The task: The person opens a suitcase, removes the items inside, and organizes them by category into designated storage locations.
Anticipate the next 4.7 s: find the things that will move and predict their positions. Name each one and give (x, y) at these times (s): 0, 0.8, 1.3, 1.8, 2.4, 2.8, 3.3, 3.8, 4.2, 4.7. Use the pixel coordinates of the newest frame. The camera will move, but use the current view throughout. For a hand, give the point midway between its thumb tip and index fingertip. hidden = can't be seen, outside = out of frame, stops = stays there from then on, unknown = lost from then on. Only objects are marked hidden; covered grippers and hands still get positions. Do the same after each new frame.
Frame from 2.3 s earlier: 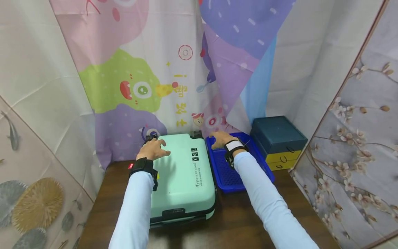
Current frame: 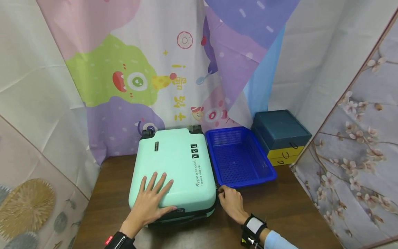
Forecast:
right hand: (217, 186) (214, 187) (218, 193) (218, 208) (194, 219) (174, 222) (168, 220) (170, 222) (169, 220) (167, 189)

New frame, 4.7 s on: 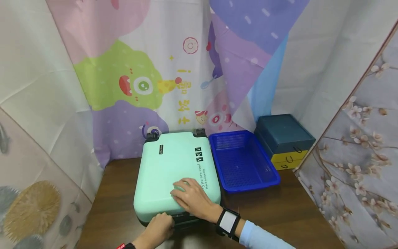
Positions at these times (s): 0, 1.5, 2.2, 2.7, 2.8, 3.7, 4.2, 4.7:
mint green suitcase: (177, 178) (177, 179) (176, 179) (177, 179) (177, 179) (173, 185) (168, 187) (164, 186)
left hand: (168, 224) (139, 222) (133, 204) (136, 195) (137, 195) (133, 210) (134, 222) (137, 226)
right hand: (173, 191) (175, 187) (174, 187) (174, 188) (174, 190) (194, 175) (191, 171) (193, 175)

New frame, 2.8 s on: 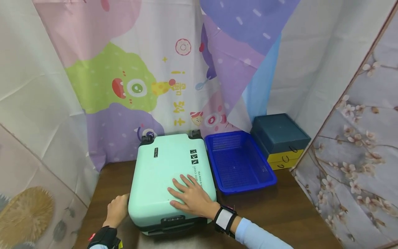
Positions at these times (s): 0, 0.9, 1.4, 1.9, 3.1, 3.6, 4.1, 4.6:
mint green suitcase: (172, 181) (168, 188) (163, 190) (159, 189) (161, 182) (167, 177) stops
left hand: (132, 199) (128, 214) (130, 226) (132, 231) (170, 223) (187, 209) (184, 209) (174, 210)
right hand: (169, 193) (190, 177) (187, 173) (189, 178) (186, 175) (182, 179) unknown

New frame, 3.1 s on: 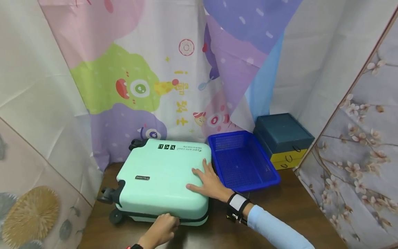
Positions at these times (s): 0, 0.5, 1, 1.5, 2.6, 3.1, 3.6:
mint green suitcase: (164, 181) (170, 177) stops
left hand: (173, 222) (191, 209) (187, 209) (178, 210) (141, 217) (131, 218) (130, 219)

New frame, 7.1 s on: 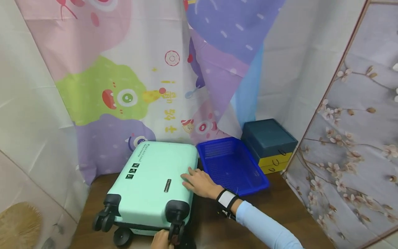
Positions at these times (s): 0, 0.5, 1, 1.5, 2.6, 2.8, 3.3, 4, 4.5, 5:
mint green suitcase: (155, 187) (163, 184) (164, 183) (164, 183) (165, 184) (166, 183) (169, 184) (162, 178) (155, 177) (141, 184)
left hand: (174, 238) (199, 218) (197, 218) (180, 224) (126, 229) (125, 218) (128, 214) (161, 206) (138, 202) (100, 207)
right hand: (182, 175) (183, 179) (185, 188) (184, 188) (187, 185) (188, 185) (191, 185) (176, 175) (189, 182) (195, 212)

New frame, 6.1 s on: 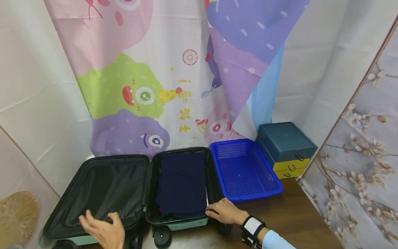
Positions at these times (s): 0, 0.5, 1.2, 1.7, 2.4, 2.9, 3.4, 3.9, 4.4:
folded navy garment: (182, 184) (182, 184) (184, 182) (184, 187) (185, 189) (185, 194) (189, 194) (212, 179) (238, 170)
left hand: (104, 209) (164, 190) (164, 187) (165, 187) (165, 184) (168, 191) (172, 191) (186, 172) (212, 166)
right hand: (204, 207) (196, 192) (194, 188) (195, 189) (196, 182) (197, 190) (201, 188) (213, 171) (240, 167)

